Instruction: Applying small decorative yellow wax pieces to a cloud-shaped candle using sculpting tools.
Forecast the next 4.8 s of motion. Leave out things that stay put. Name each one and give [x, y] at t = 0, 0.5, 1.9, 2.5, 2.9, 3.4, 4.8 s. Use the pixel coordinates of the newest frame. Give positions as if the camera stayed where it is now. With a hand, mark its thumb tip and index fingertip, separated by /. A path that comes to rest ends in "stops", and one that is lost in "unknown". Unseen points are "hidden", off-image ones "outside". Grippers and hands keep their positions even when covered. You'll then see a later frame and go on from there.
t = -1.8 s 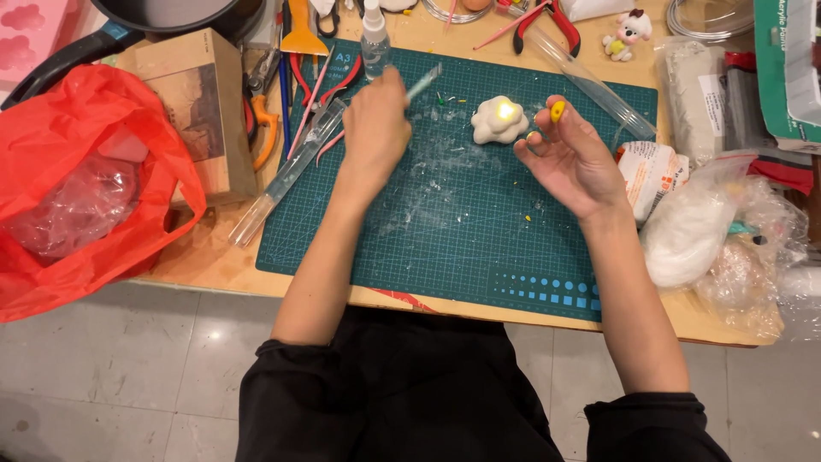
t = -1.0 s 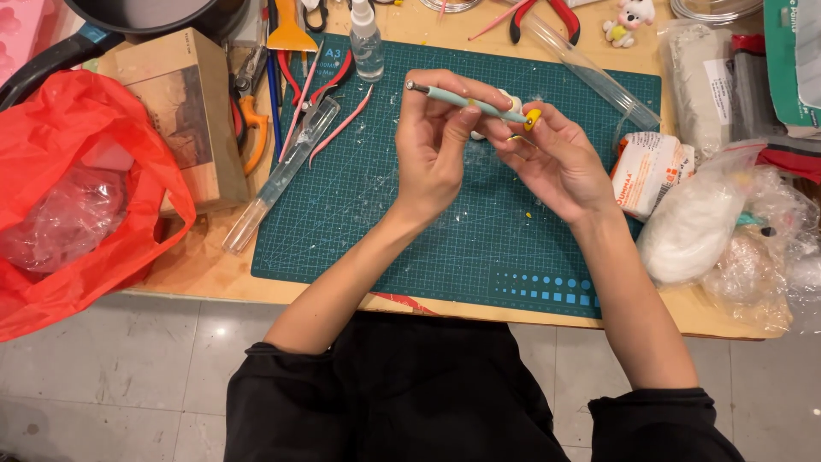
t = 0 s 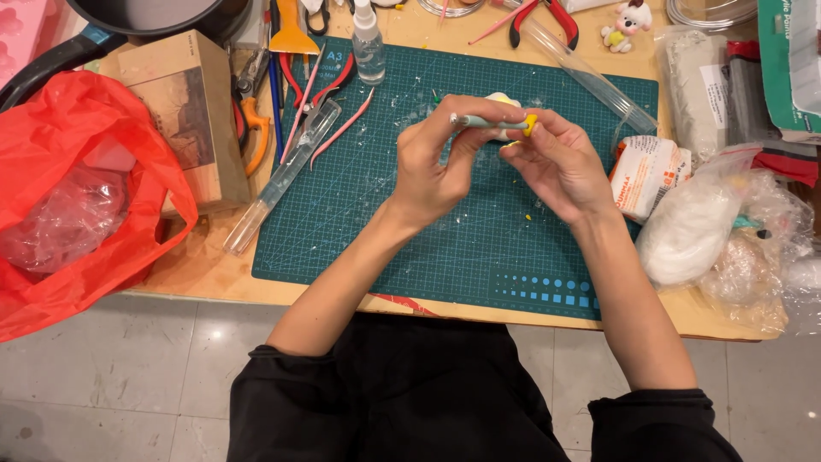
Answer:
light teal ball-tip sculpting tool: [490, 123] [487, 123] [478, 121] [488, 142] [485, 129] [481, 137] [437, 63]
left hand: [486, 122]/[504, 110] [487, 122]/[504, 108] [487, 120]/[486, 107] [498, 140]/[503, 129] [494, 132]/[499, 118] [490, 134]/[489, 124] [443, 91]/[444, 71]

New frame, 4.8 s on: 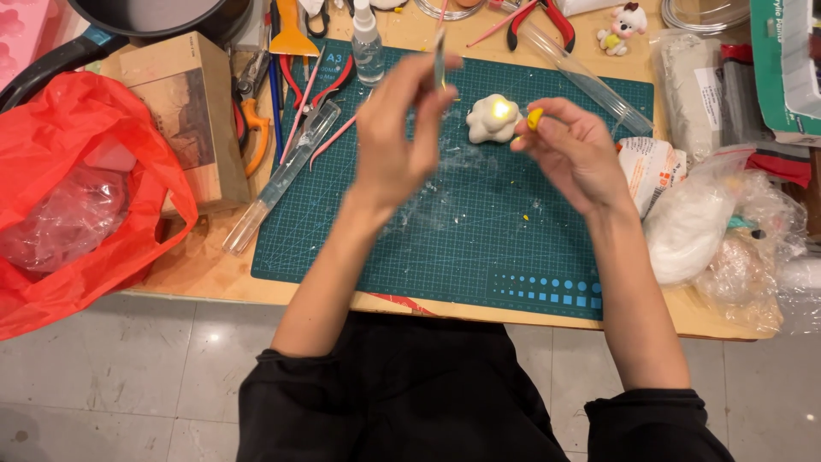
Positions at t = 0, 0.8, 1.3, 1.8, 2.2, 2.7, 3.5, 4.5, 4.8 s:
light teal ball-tip sculpting tool: [440, 62] [384, 133] stops
small yellow wax piece: [535, 118] [510, 85] [505, 93] [506, 94] [512, 97] [512, 101] [510, 101] [512, 106] [515, 106]
left hand: [446, 90]/[447, 70] [508, 83]/[508, 73] [501, 88]/[499, 86] [505, 89]/[503, 87] [509, 91]/[507, 87] [509, 98]/[507, 91] [508, 99]/[502, 94] [502, 102]/[502, 101] [508, 100]/[504, 95]
right hand: [544, 123]/[531, 109] [519, 91]/[519, 81] [508, 120]/[527, 68] [500, 125]/[516, 91] [516, 109]/[517, 90] [518, 105]/[516, 95] [517, 106]/[517, 95] [519, 113]/[518, 103] [521, 114]/[520, 99]

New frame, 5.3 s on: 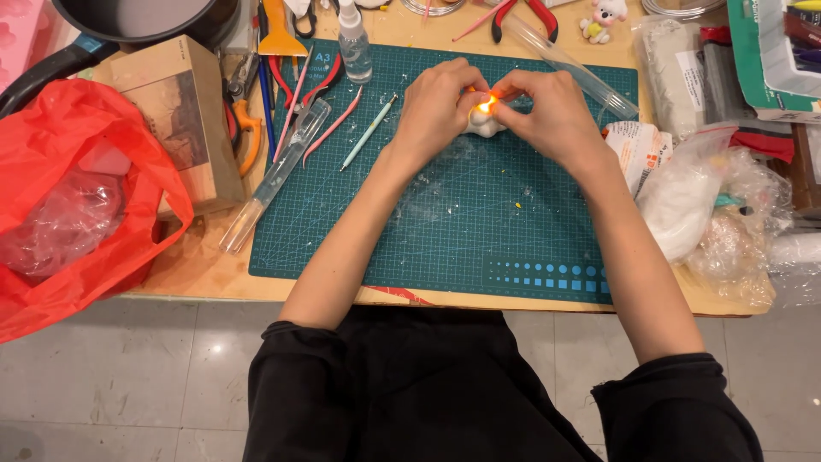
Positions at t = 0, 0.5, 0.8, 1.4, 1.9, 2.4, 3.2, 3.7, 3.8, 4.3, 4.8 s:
left hand: [485, 94]/[480, 91] [486, 92]/[480, 91] [477, 86]/[486, 81] [493, 85]/[486, 84] [487, 90]/[479, 91] [495, 95]/[483, 92] [488, 97]/[495, 88] [488, 96]/[492, 91] [482, 99]/[492, 91] [482, 102]/[489, 93] [482, 140]/[493, 64]
right hand: [494, 107]/[498, 93] [496, 106]/[499, 94] [510, 102]/[508, 92] [503, 99]/[502, 92] [502, 101]/[501, 92] [505, 99]/[505, 91] [504, 98]/[505, 90] [502, 101]/[502, 92] [503, 100]/[502, 92] [501, 101]/[501, 92] [531, 82]/[518, 73]

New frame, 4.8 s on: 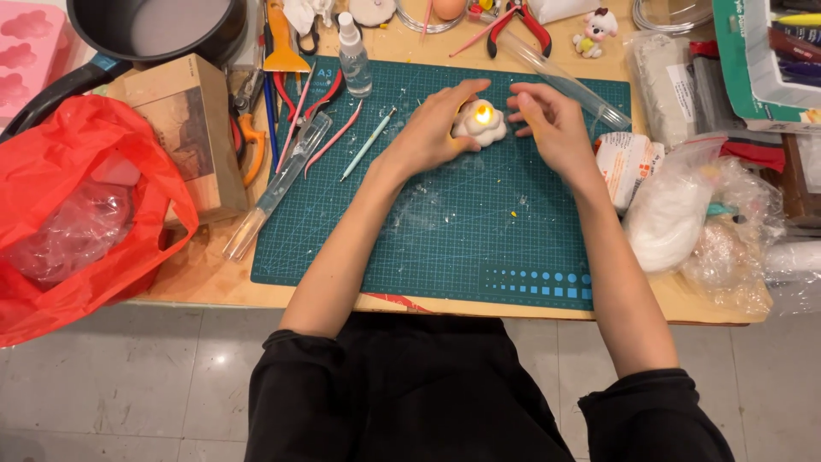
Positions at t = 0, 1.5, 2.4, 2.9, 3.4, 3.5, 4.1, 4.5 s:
small yellow wax piece: [482, 110] [535, 96] [535, 105] [535, 92] [529, 97] [527, 98] [526, 103] [516, 110]
white cloud-shaped candle: [480, 126] [517, 123] [520, 129] [522, 118] [518, 124] stops
left hand: [478, 153]/[486, 81] [528, 106]/[533, 88] [530, 107]/[530, 94] [519, 95]/[525, 78] [520, 101]/[521, 87] [517, 102]/[515, 87] [521, 105]/[525, 88] [512, 107]/[519, 95]
right hand: [523, 97]/[511, 89] [553, 89]/[496, 87] [551, 94]/[496, 94] [554, 90]/[507, 95] [546, 91]/[499, 101] [545, 92]/[498, 103] [548, 90]/[496, 103] [551, 89]/[498, 105]

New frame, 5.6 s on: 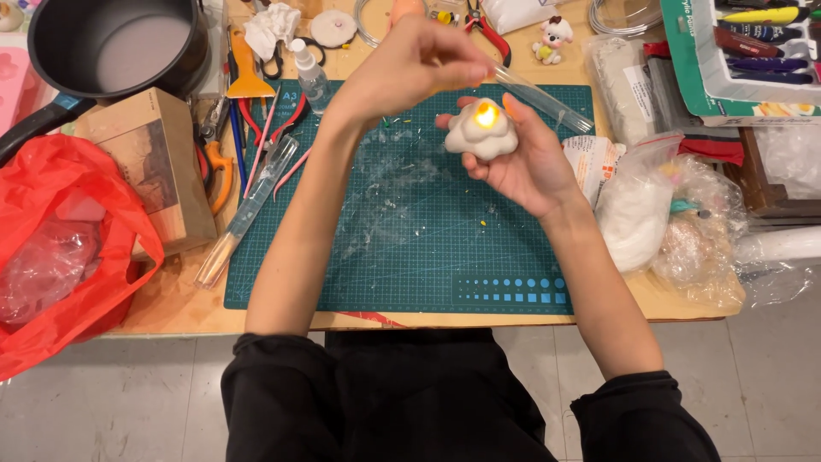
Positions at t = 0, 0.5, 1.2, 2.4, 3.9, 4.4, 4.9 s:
small yellow wax piece: [486, 112] [488, 116] [488, 125] [486, 120] [476, 128] [465, 132] [459, 129]
white cloud-shaped candle: [481, 132] [482, 138] [479, 148] [483, 140] [474, 149] [470, 151] [473, 140]
left hand: [483, 74]/[488, 72] [484, 103]/[481, 107] [482, 118]/[480, 117] [480, 114]/[480, 103] [465, 128]/[467, 118] [460, 138]/[457, 124] [455, 138]/[461, 119]
right hand: [513, 94]/[461, 101] [506, 104]/[460, 112] [502, 111]/[456, 122] [501, 113]/[465, 103] [496, 118]/[459, 132] [485, 122]/[449, 137] [494, 122]/[466, 97]

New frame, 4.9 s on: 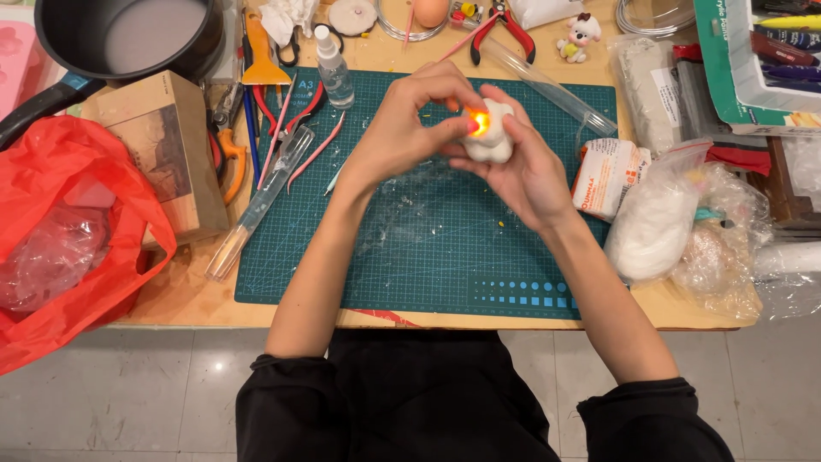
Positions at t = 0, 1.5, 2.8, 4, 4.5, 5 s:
small yellow wax piece: [476, 122] [480, 124] [491, 125] [489, 128] [484, 124] [495, 115]
white cloud-shaped candle: [489, 133] [498, 126] [482, 145] [481, 147] [495, 129] [517, 112]
left hand: [471, 131]/[479, 111] [472, 125]/[483, 111] [484, 105]/[484, 113] [482, 122]/[476, 116] [481, 118]/[473, 110] [481, 106]/[484, 98]
right hand: [512, 116]/[483, 88] [490, 137]/[505, 77] [508, 114]/[469, 126] [503, 119]/[467, 129] [501, 120]/[495, 89] [502, 123]/[531, 74]

